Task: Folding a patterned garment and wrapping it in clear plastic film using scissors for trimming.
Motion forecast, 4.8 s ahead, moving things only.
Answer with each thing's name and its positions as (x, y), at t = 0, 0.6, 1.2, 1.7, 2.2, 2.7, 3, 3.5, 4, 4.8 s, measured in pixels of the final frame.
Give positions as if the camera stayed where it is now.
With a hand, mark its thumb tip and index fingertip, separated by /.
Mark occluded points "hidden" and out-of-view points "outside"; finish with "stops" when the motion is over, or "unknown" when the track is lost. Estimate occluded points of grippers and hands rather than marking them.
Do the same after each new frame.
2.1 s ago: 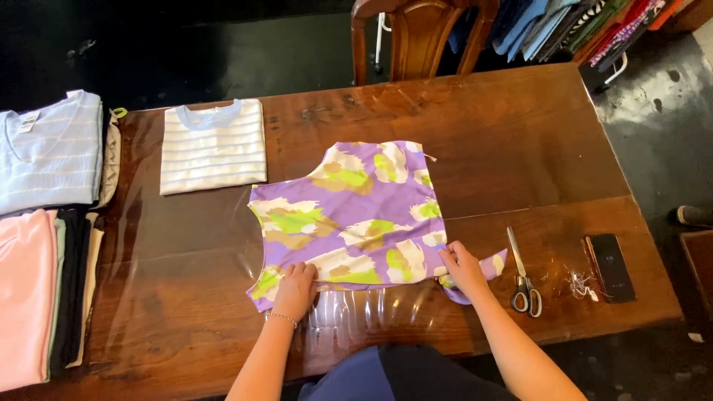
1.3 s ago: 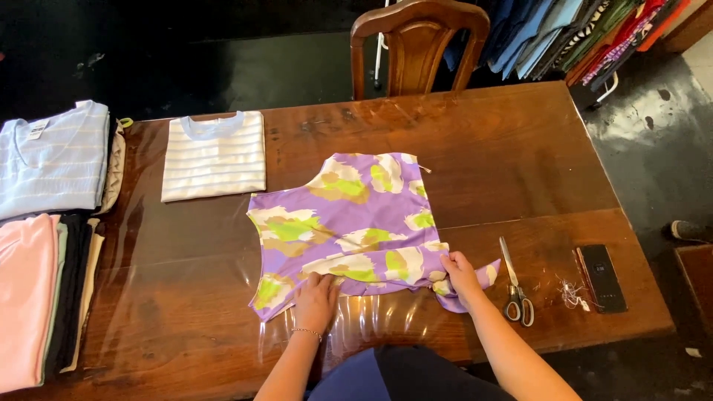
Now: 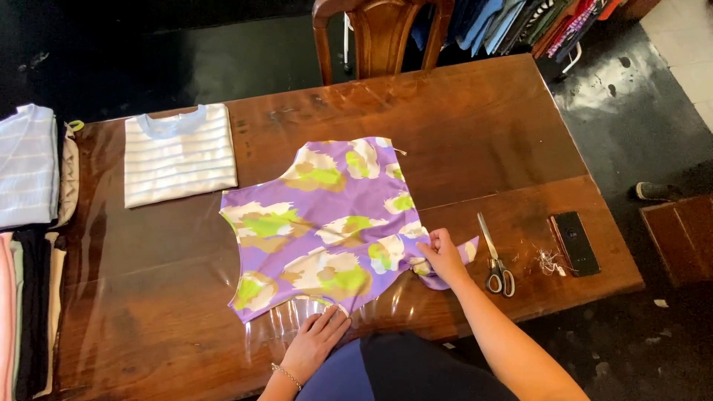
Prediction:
purple patterned sleeveless top: (325, 226) (325, 228) (323, 225) (323, 223) (322, 229) (323, 222) (320, 211) (324, 211) (327, 212) (332, 211)
left hand: (329, 339)/(350, 320) (344, 323)/(358, 311) (247, 316)/(231, 307) (358, 333)/(361, 314) (344, 313)/(343, 315) (301, 243)/(297, 218) (250, 215)/(237, 197) (231, 216)/(228, 219) (232, 210)/(228, 200) (321, 167)/(319, 158)
right hand: (418, 243)/(429, 241) (421, 240)/(429, 240) (422, 242)/(427, 243) (425, 242)/(430, 244) (421, 246)/(429, 238) (384, 190)/(385, 193) (379, 144)/(378, 131) (378, 141)/(382, 142) (373, 149)/(373, 136) (381, 155)/(375, 147)

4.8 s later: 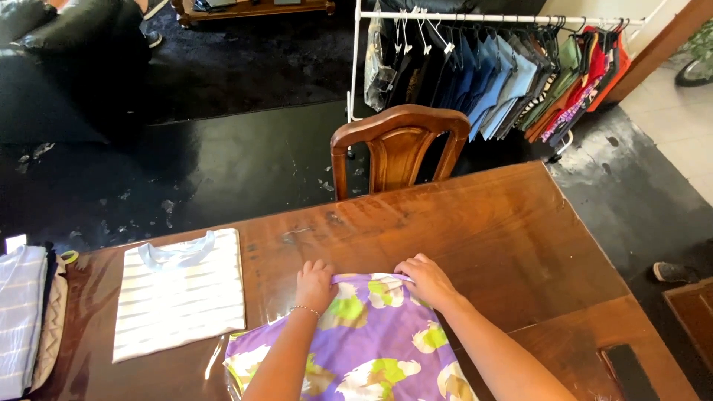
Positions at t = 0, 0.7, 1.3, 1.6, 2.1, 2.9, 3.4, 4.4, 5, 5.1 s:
purple patterned sleeveless top: (351, 348) (350, 399) outside outside (346, 399) (349, 400) outside outside outside outside
left hand: (335, 287)/(333, 276) (325, 375)/(330, 366) (230, 370)/(231, 334) (227, 352)/(233, 349) (238, 356)/(231, 349) (250, 358)/(247, 334) (279, 367)/(246, 346) outside outside outside
right hand: (405, 284)/(398, 275) (420, 350)/(415, 345) (439, 373)/(429, 368) (440, 364)/(433, 364) (421, 311)/(423, 299) (423, 309)/(430, 294) (380, 357)/(384, 317) outside/(431, 399) outside outside

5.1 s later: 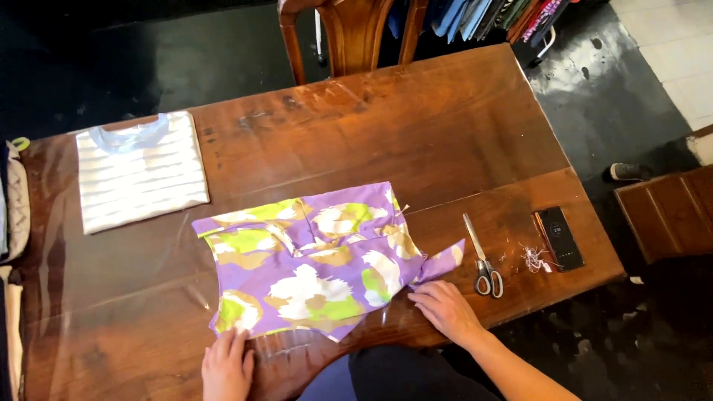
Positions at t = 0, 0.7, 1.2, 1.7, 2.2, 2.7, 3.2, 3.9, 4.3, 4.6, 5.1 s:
purple patterned sleeveless top: (309, 262) (313, 267) (317, 259) (318, 262) (320, 262) (317, 258) (317, 257) (323, 258) (324, 256) (307, 261) (312, 260)
left hand: (254, 353)/(244, 330) (241, 344)/(239, 339) (231, 340)/(235, 332) (227, 349)/(228, 325) (241, 341)/(239, 332) (225, 334)/(230, 328) (223, 347)/(228, 338) (219, 319)/(224, 322) (225, 323)/(220, 313) (223, 319)/(222, 311) (231, 318)/(232, 306)
right hand: (417, 305)/(411, 296) (398, 298)/(389, 283) (406, 280)/(389, 268) (403, 281)/(388, 271) (408, 278)/(390, 270) (404, 270)/(389, 263) (405, 276)/(392, 270) (445, 262)/(442, 247) (492, 273)/(498, 262) (487, 282)/(494, 271) (494, 280)/(493, 268)

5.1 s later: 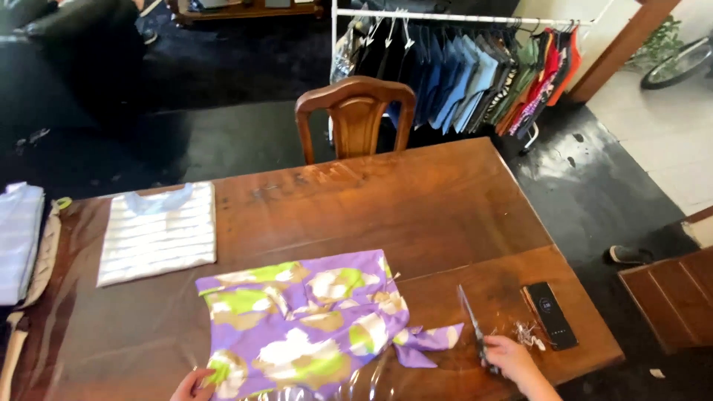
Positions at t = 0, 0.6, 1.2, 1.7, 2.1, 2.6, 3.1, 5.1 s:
purple patterned sleeveless top: (303, 323) (325, 307) (321, 315) (320, 310) (317, 310) (318, 309) (316, 310) (297, 322)
black-handled scissors: (477, 332) outside outside (208, 398) (212, 392) (217, 390) (231, 387) (491, 335)
left hand: (215, 381)/(217, 368) (211, 374)/(217, 367) (220, 377)/(216, 368) (227, 374)/(223, 362) (230, 371)/(223, 361) (231, 371)/(222, 364) (230, 370)/(222, 362) outside/(222, 400)
right hand: (483, 352)/(482, 340) outside/(301, 399) outside outside/(263, 386) outside/(261, 380) outside/(260, 381) outside/(269, 387) (491, 358)/(501, 351)

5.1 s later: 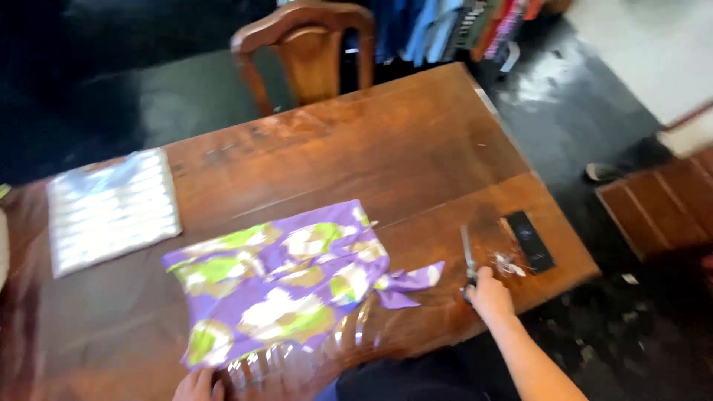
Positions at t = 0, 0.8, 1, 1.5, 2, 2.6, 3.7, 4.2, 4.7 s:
purple patterned sleeveless top: (281, 281) (281, 280) (280, 283) (286, 280) (293, 279) (284, 267) (280, 268) (276, 269) (285, 266)
left hand: (221, 382)/(215, 363) (215, 369)/(214, 359) (214, 373)/(212, 363) (211, 385)/(209, 370) (202, 371)/(209, 360) (192, 322)/(194, 326) (185, 339)/(179, 355) (247, 324)/(257, 299) (183, 358)/(173, 340)
right hand: (472, 289)/(481, 282) (370, 274)/(383, 271) (379, 273)/(385, 276) (355, 317)/(354, 307) (373, 294)/(358, 293) (334, 242)/(340, 236) (358, 243)/(359, 239) (352, 254)/(359, 231) (386, 274)/(393, 252)

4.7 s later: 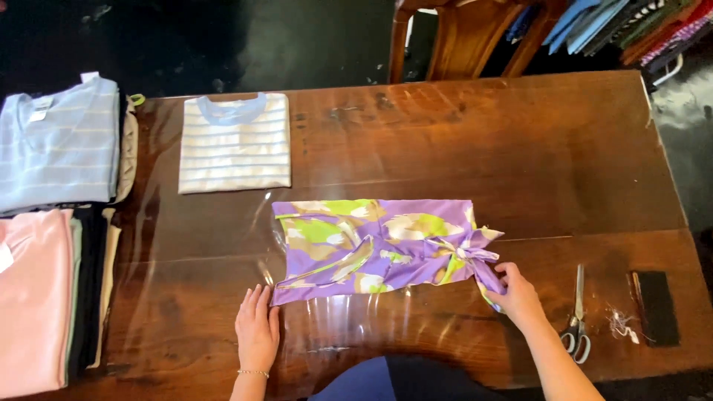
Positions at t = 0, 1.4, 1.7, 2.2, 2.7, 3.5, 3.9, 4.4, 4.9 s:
left hand: (274, 309)/(268, 289) (277, 274)/(276, 265) (282, 226)/(274, 222) (308, 224)/(308, 220) (353, 254)/(361, 247) (366, 258)/(368, 255) (362, 266)/(367, 266) (289, 217)/(277, 221) (281, 224)/(286, 218)
right hand: (484, 293)/(496, 272) (439, 260)/(449, 235) (451, 228)/(451, 227) (405, 250)/(408, 236) (387, 272)/(392, 269) (393, 277)/(396, 276) (395, 274)/(396, 272) (397, 268)/(392, 260) (397, 268)/(392, 262)

